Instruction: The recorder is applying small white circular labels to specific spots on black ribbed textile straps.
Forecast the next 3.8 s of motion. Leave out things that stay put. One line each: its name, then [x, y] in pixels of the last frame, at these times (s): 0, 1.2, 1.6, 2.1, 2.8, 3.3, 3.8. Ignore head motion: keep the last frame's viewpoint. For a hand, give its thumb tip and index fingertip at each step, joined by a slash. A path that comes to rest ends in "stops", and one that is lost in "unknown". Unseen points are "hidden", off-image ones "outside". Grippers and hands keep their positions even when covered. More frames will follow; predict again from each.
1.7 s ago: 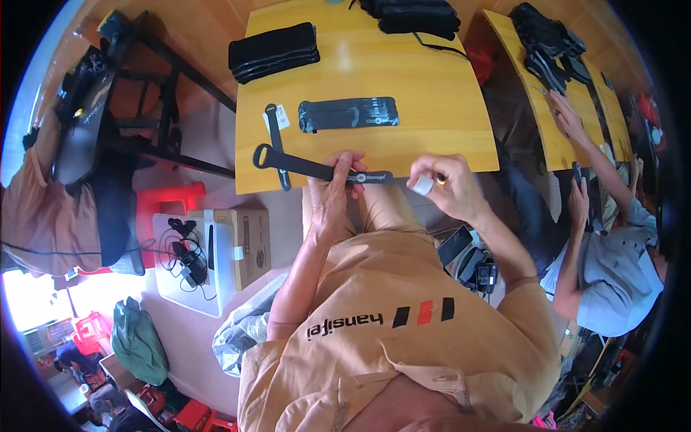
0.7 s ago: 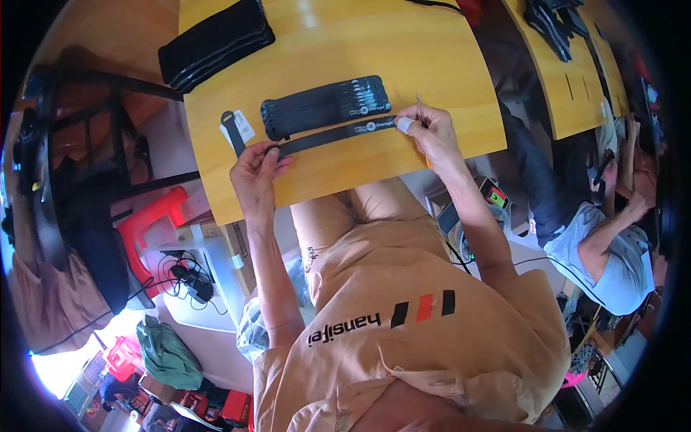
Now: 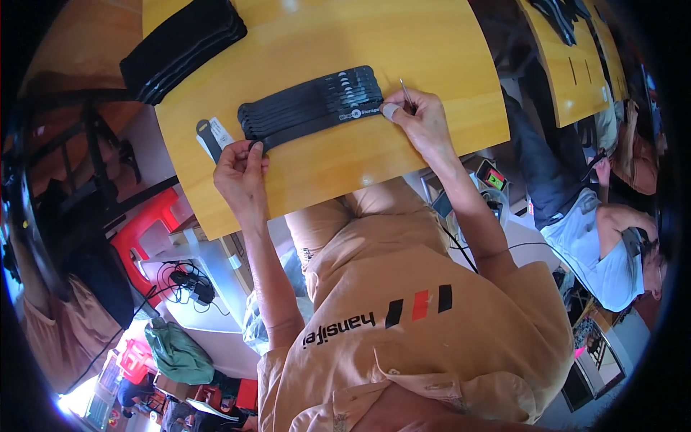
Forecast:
black strap with white logo: [213, 146] [213, 146] [213, 146] [213, 146] [213, 146] [213, 146] [230, 178]
orange-handled awl: [409, 104] [408, 101] [405, 98] [403, 99] [398, 90] [410, 99] [411, 96]
left hand: [258, 144]/[254, 145] [257, 142]/[253, 144] [256, 140]/[252, 144] [256, 139]/[251, 145] [248, 140]/[240, 149] [222, 156]/[204, 158] [221, 167]/[208, 167]
right hand: [386, 108]/[386, 107] [385, 106]/[386, 107] [384, 106]/[387, 106] [384, 104]/[387, 105] [379, 95]/[382, 95] [389, 82]/[386, 84] [390, 82]/[387, 87]

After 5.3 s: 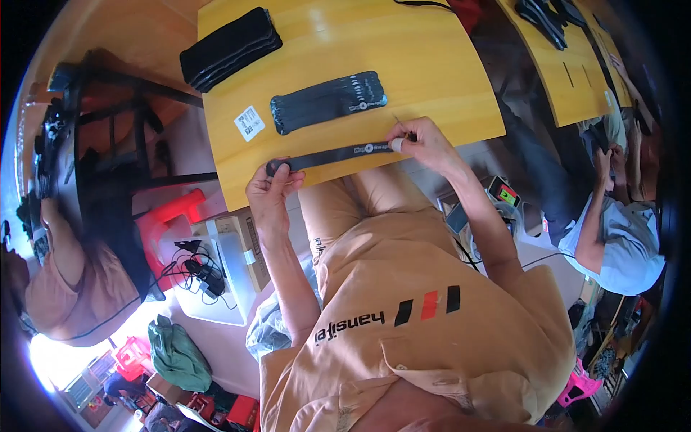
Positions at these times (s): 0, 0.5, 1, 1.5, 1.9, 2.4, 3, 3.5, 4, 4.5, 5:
black strap with white logo: [335, 156] [331, 120] [334, 119] [335, 120] [335, 120] [336, 121] [335, 120] hidden hidden hidden hidden
sheet of overlapping black straps: [328, 102] [328, 102] [328, 102] [328, 102] [328, 102] [328, 102] [328, 102] [328, 102] [328, 102] [351, 126] [246, 176]
orange-handled awl: [408, 134] [405, 106] [405, 103] [404, 101] [406, 100] [405, 101] [400, 97] [436, 75] [415, 54] stops
left hand: [284, 165]/[285, 159] [278, 130]/[275, 128] [283, 133]/[279, 134] [284, 133]/[279, 134] [286, 132]/[281, 134] [284, 132]/[280, 134] [284, 130]/[276, 135] [253, 117]/[258, 128] [277, 86]/[273, 105] [258, 118]/[260, 128] [178, 189]/[193, 205]
right hand: [392, 144]/[387, 141] [389, 110]/[387, 109] [392, 107]/[389, 104] [391, 107]/[389, 104] [391, 108]/[391, 105] [391, 107]/[390, 104] [389, 103]/[390, 99] [439, 80]/[437, 67] [393, 53]/[395, 37] [392, 43]/[396, 30] [360, 67]/[343, 66]

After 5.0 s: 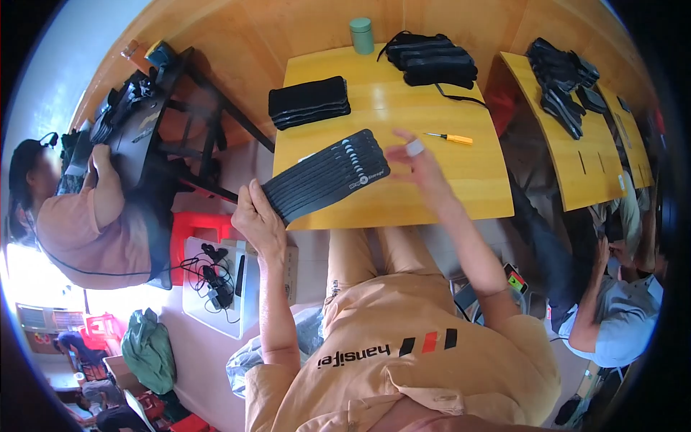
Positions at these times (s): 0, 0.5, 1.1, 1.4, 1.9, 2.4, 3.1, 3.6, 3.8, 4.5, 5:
sheet of overlapping black straps: [323, 177] [347, 194] [381, 210] [376, 252] [346, 205] [336, 188] [306, 94] [312, 98] [314, 100] [302, 99] [306, 99]
left hand: [254, 182]/[258, 200] [296, 209]/[314, 218] [295, 221]/[315, 217] [382, 243]/[387, 229] [329, 198]/[320, 189] [285, 182]/[296, 180] [270, 88]/[268, 92] [275, 96]/[274, 96] [279, 97]/[279, 97] [274, 137]/[287, 139] [309, 129]/[318, 129]
right hand: [405, 141]/[394, 139] [405, 152]/[388, 168] [417, 151]/[401, 157] [403, 179]/[385, 175] [396, 209]/[387, 205] [389, 162]/[376, 170] [341, 76]/[343, 74] [343, 83]/[345, 84] [346, 84]/[348, 86] [310, 81]/[314, 65] [302, 93]/[307, 91]

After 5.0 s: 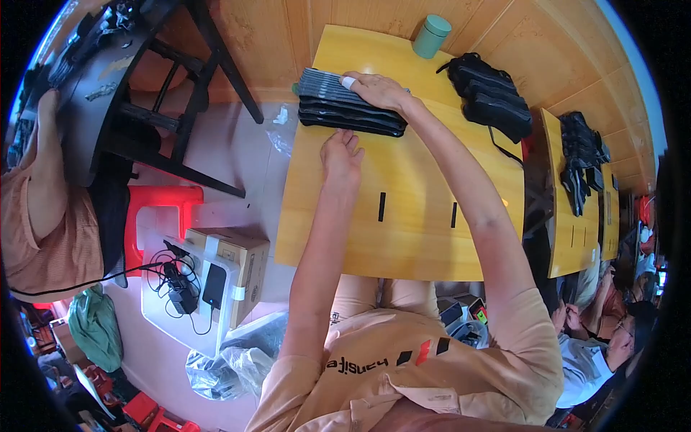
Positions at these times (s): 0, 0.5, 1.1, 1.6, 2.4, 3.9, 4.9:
thick stack of black strap sheets: [352, 107] [363, 104] [409, 152] [436, 219] [453, 250] [442, 253] [425, 249]
left hand: [336, 130]/[343, 129] [356, 130]/[353, 121] [395, 187]/[374, 159] [424, 263]/[412, 232] [427, 285]/[414, 248] [431, 275]/[398, 239] [430, 274]/[393, 240]
right hand: [343, 81]/[343, 76] [364, 75]/[359, 87] [430, 117]/[393, 128] [459, 177]/[415, 180] [480, 202]/[433, 197] [476, 214]/[430, 212] [453, 212]/[415, 206]

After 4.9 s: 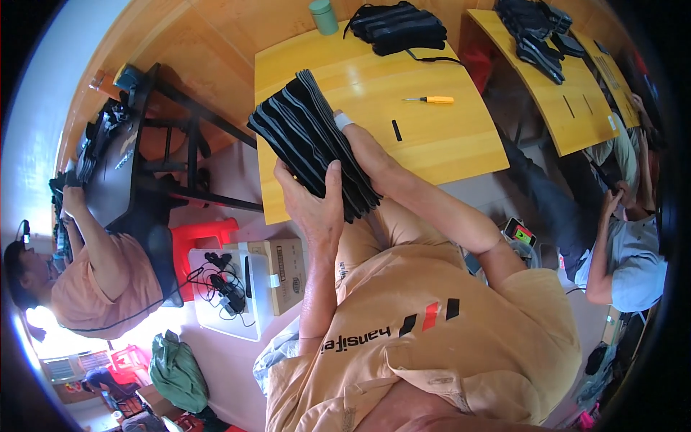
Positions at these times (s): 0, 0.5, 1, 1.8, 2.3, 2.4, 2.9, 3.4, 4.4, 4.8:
thick stack of black strap sheets: [313, 146] [300, 141] [278, 83] [292, 91] stops
orange-handled awl: [430, 99] [430, 99] [430, 99] [430, 99] [430, 99] [430, 99] [430, 99] [430, 99] [389, 83] [382, 73]
left hand: [332, 164]/[288, 150] [314, 152]/[282, 141] [261, 88]/[272, 83] [273, 111]/[272, 122] [290, 115]/[285, 69] [288, 116]/[286, 74] [287, 115]/[283, 83] [286, 117]/[279, 70] [366, 106]/[362, 84] [373, 98]/[365, 77]
right hand: [338, 115]/[311, 127] [324, 113]/[312, 109] [274, 73]/[278, 58] [281, 89]/[284, 76] [290, 75]/[287, 70] [293, 63]/[290, 59] [335, 73]/[331, 84] [355, 76]/[351, 76] [402, 95]/[400, 90] [426, 45]/[427, 29]

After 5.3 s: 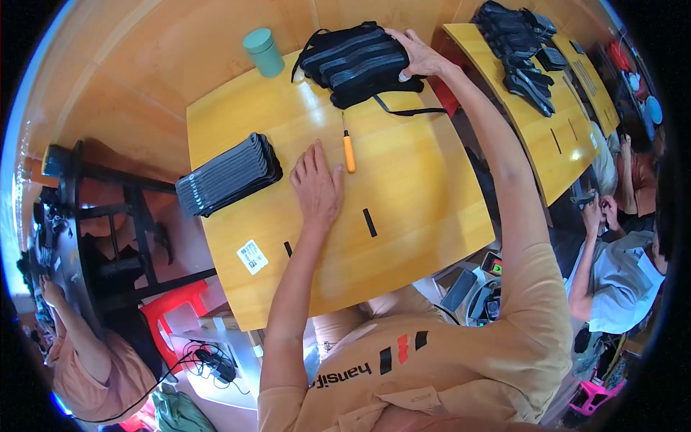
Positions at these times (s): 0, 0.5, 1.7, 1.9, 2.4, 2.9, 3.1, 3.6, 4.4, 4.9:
bundle of long black straps: hidden [365, 66] [362, 67] [358, 65] [320, 5] [383, 115] [337, 212] [298, 272] [301, 257] [318, 247]
left hand: [340, 167]/[318, 142] [345, 166]/[320, 142] [411, 119]/[395, 82] [413, 116]/[395, 78] [417, 121]/[403, 80] [388, 202]/[387, 151] [349, 254]/[356, 222] [296, 314]/[295, 297] [308, 284]/[295, 266] [291, 315]/[317, 259]
right hand: [407, 76]/[389, 29] [412, 83]/[394, 43] [406, 77]/[394, 49] [407, 70]/[395, 46] outside [410, 170]/[380, 174] [371, 267]/[347, 259] [330, 316]/[320, 301] [353, 278]/[352, 251] [351, 308]/[349, 248]

